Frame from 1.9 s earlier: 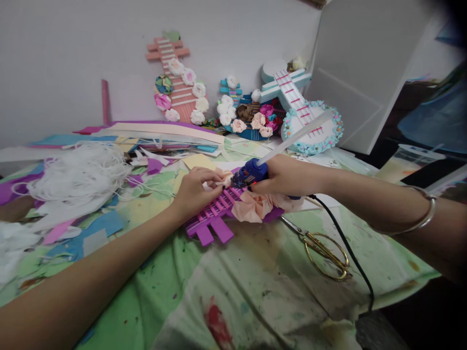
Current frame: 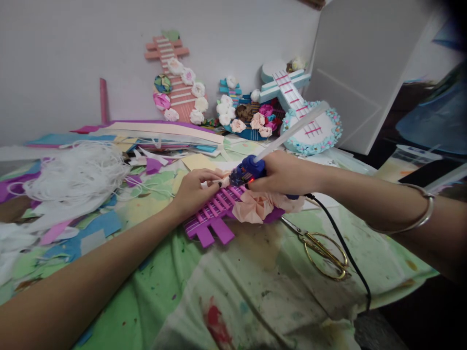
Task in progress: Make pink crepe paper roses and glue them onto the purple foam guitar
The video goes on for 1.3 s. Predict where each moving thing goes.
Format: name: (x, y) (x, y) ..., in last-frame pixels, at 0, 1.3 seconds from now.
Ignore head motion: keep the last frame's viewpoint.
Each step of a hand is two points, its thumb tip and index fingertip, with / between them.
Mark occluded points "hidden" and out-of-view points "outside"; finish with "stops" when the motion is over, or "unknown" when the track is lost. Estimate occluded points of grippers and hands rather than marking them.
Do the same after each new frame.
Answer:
blue hot glue gun: (251, 169) (306, 142)
right hand: (251, 186)/(256, 185) (285, 164)/(283, 165)

